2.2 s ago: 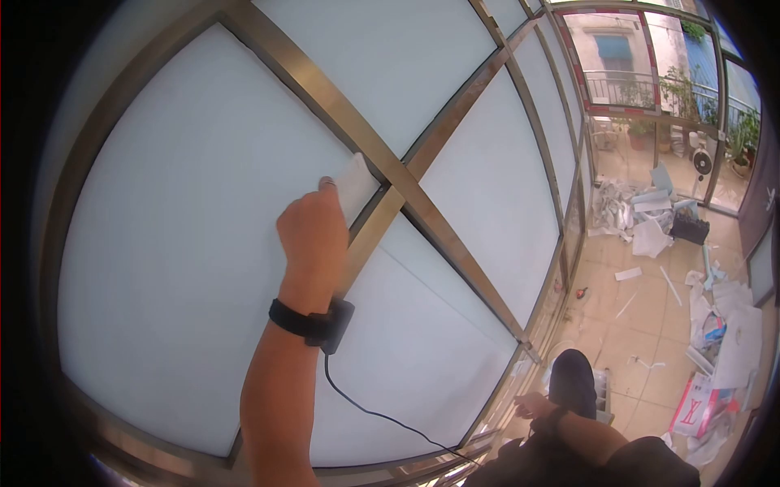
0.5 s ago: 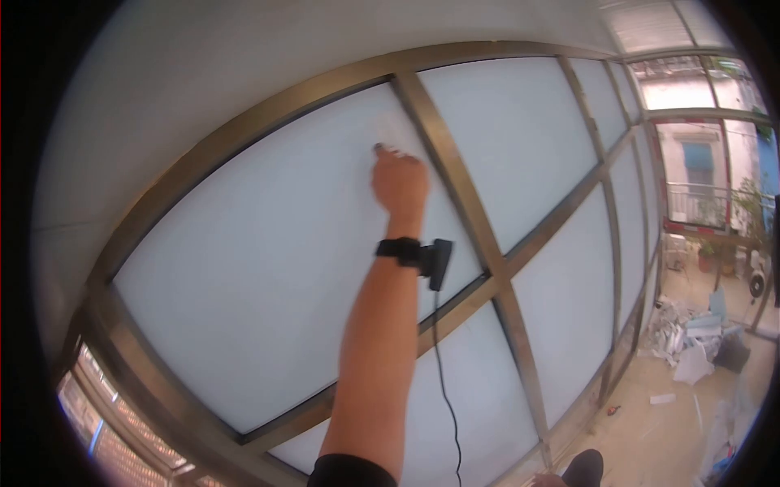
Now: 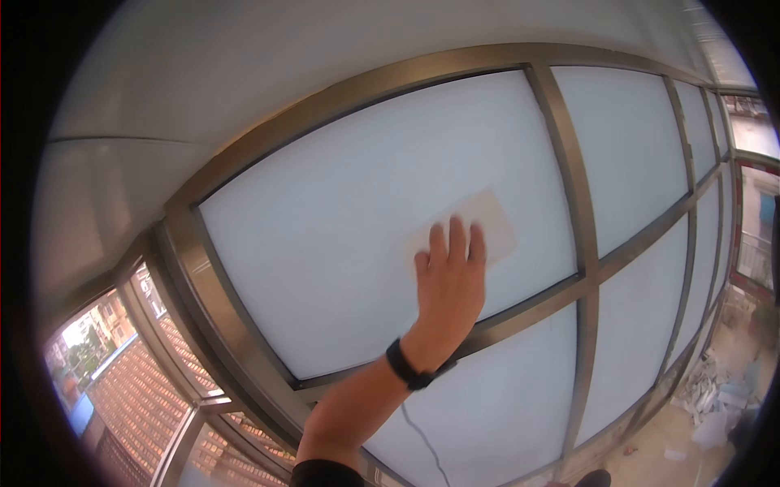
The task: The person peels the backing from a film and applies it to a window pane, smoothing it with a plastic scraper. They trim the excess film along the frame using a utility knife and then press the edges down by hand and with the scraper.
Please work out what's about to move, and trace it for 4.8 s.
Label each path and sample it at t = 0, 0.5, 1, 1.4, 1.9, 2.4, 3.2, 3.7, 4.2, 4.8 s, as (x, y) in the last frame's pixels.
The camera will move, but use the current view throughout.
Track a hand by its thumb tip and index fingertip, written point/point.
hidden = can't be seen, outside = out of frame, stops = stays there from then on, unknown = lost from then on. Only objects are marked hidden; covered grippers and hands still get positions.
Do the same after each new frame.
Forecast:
white plastic scraper: (469, 231) (289, 253) (350, 438) outside outside outside outside outside outside (509, 464)
black and orange utility knife: hidden hidden hidden hidden outside outside (556, 475) (527, 448) (564, 395) (615, 354)
left hand: (463, 260)/(472, 229) (260, 274)/(259, 239) (349, 450)/(345, 443) outside outside outside outside outside outside (507, 469)/(504, 465)
right hand: outside outside outside outside outside outside (548, 485)/(549, 478) (524, 458)/(522, 459) (564, 405)/(562, 409) (617, 358)/(610, 367)

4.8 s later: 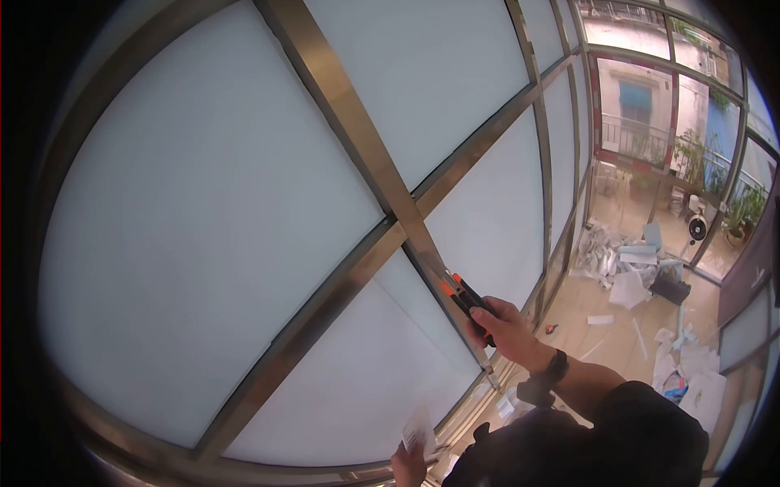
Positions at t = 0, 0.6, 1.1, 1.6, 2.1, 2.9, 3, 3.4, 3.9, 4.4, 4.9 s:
white plastic scraper: (419, 435) (387, 426) (180, 170) (218, 39) (214, 29) stops
black and orange utility knife: (470, 304) (463, 304) (455, 229) (333, 52) (279, 30) (273, 30) (273, 29) (272, 29) (267, 28) (270, 29) (280, 35)
left hand: (419, 442)/(415, 435) (370, 429)/(350, 415) (201, 195)/(174, 160) (239, 65)/(223, 33) (236, 60)/(217, 31) stops
right hand: (475, 310)/(471, 320) (471, 306)/(458, 305) (476, 244)/(450, 232) (352, 66)/(337, 60) (285, 35)/(283, 43) (276, 41)/(283, 34) (278, 40)/(285, 33) (276, 39)/(282, 35) (271, 40)/(277, 36) (279, 36)/(280, 37) (275, 36)/(280, 39)

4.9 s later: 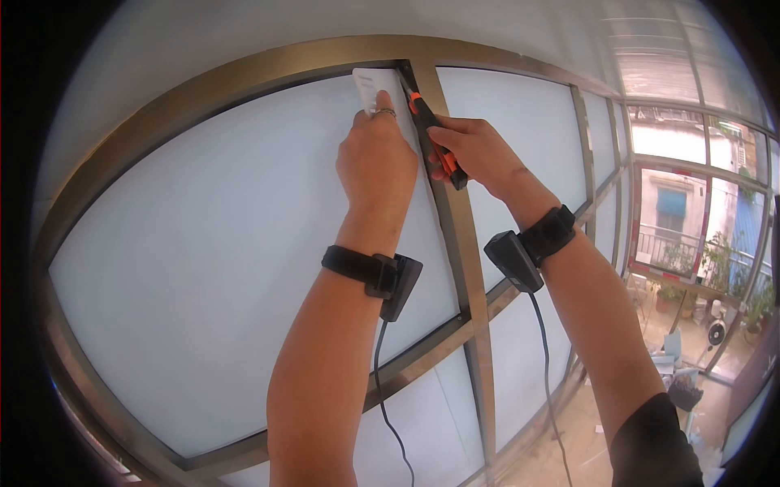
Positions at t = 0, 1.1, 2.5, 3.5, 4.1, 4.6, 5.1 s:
white plastic scraper: (378, 94) (380, 92) (381, 94) (380, 94) (403, 174) (412, 207) (412, 209)
black and orange utility knife: (430, 130) (431, 134) (443, 190) (455, 238) (459, 240) (457, 246) (466, 287)
left hand: (388, 136)/(380, 97) (389, 136)/(381, 97) (391, 136)/(380, 97) (390, 134)/(380, 96) (412, 212)/(405, 169) (419, 253)/(414, 208) (421, 253)/(414, 212)
right hand: (432, 132)/(424, 132) (436, 133)/(427, 148) (447, 196)/(442, 189) (461, 250)/(455, 238) (465, 250)/(458, 236) (464, 256)/(455, 246) (471, 301)/(466, 283)

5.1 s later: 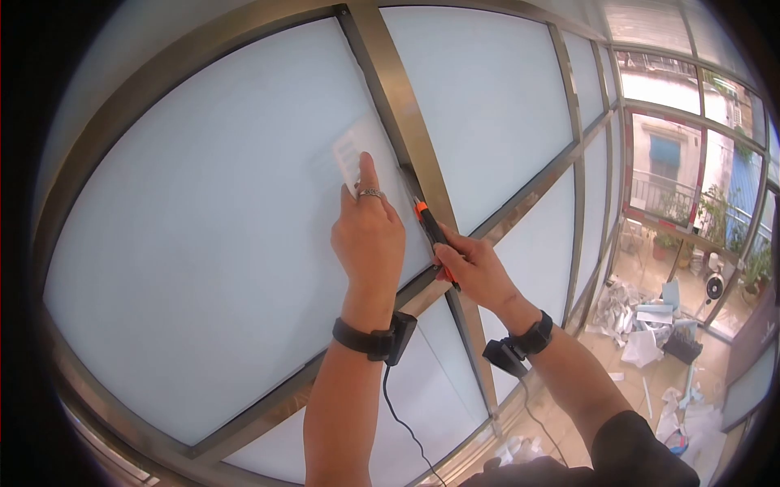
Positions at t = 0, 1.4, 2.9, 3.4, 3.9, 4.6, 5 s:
white plastic scraper: (362, 156) (359, 156) (361, 157) (370, 177) (393, 224) stops
black and orange utility knife: (434, 234) (451, 267) (446, 266) (448, 272) (447, 271) (450, 289) (456, 301)
left hand: (377, 201)/(363, 158) (373, 199)/(361, 157) (375, 201)/(362, 159) (385, 219)/(371, 179) (406, 263)/(392, 227) stops
right hand: (440, 250)/(436, 230) (458, 285)/(452, 259) (452, 284)/(449, 259) (452, 291)/(450, 267) (451, 289)/(450, 267) (454, 308)/(455, 283) (461, 321)/(462, 297)

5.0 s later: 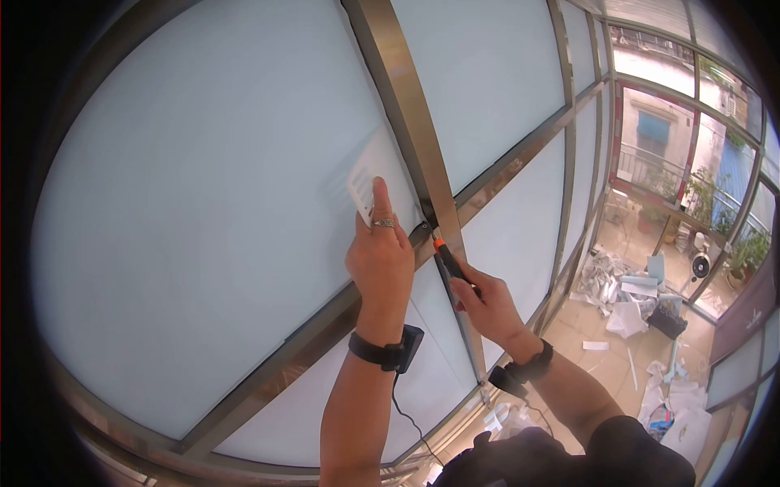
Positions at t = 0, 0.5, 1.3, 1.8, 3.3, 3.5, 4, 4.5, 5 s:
black and orange utility knife: (450, 263) (531, 212) (442, 148) (416, 173) (414, 165) stops
right hand: (456, 285)/(455, 258) (562, 247)/(551, 212) (430, 98)/(436, 85) (395, 130)/(409, 110) (403, 159)/(409, 146) stops

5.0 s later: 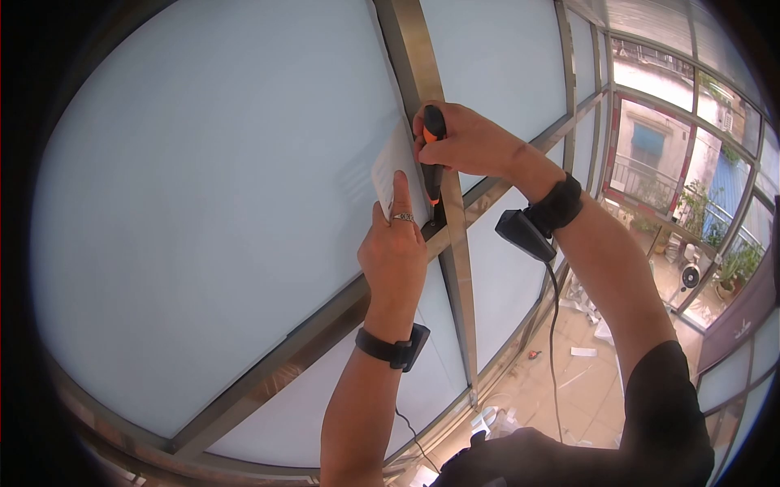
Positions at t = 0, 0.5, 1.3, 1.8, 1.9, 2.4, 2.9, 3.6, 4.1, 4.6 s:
white plastic scraper: (397, 169) (396, 169) (396, 170) (396, 170) (393, 173) (497, 284) (464, 279) (472, 279) (468, 289) (465, 294)
black and orange utility knife: (433, 159) (428, 158) (425, 140) (445, 99) (492, 100) (531, 269) (494, 256) (491, 259) (490, 267) (486, 270)
thin strip of frosted film: hidden hidden hidden hidden hidden (399, 81) (399, 81) (402, 96) (406, 95) (412, 111)
left hand: (405, 217)/(396, 176) (405, 217)/(398, 175) (404, 218)/(397, 175) (404, 218)/(393, 175) (402, 224)/(389, 180) (492, 310)/(446, 262) (423, 200)/(414, 201) (431, 211)/(429, 214) (409, 202)/(407, 201) (352, 158)/(347, 158)
right hand: (425, 153)/(426, 143) (419, 150)/(418, 136) (416, 132)/(415, 116) (436, 88)/(435, 74) (487, 79)/(483, 68) (512, 275)/(506, 266) (479, 264)/(469, 259) (477, 265)/(466, 262) (478, 275)/(463, 270) (474, 279)/(461, 272)

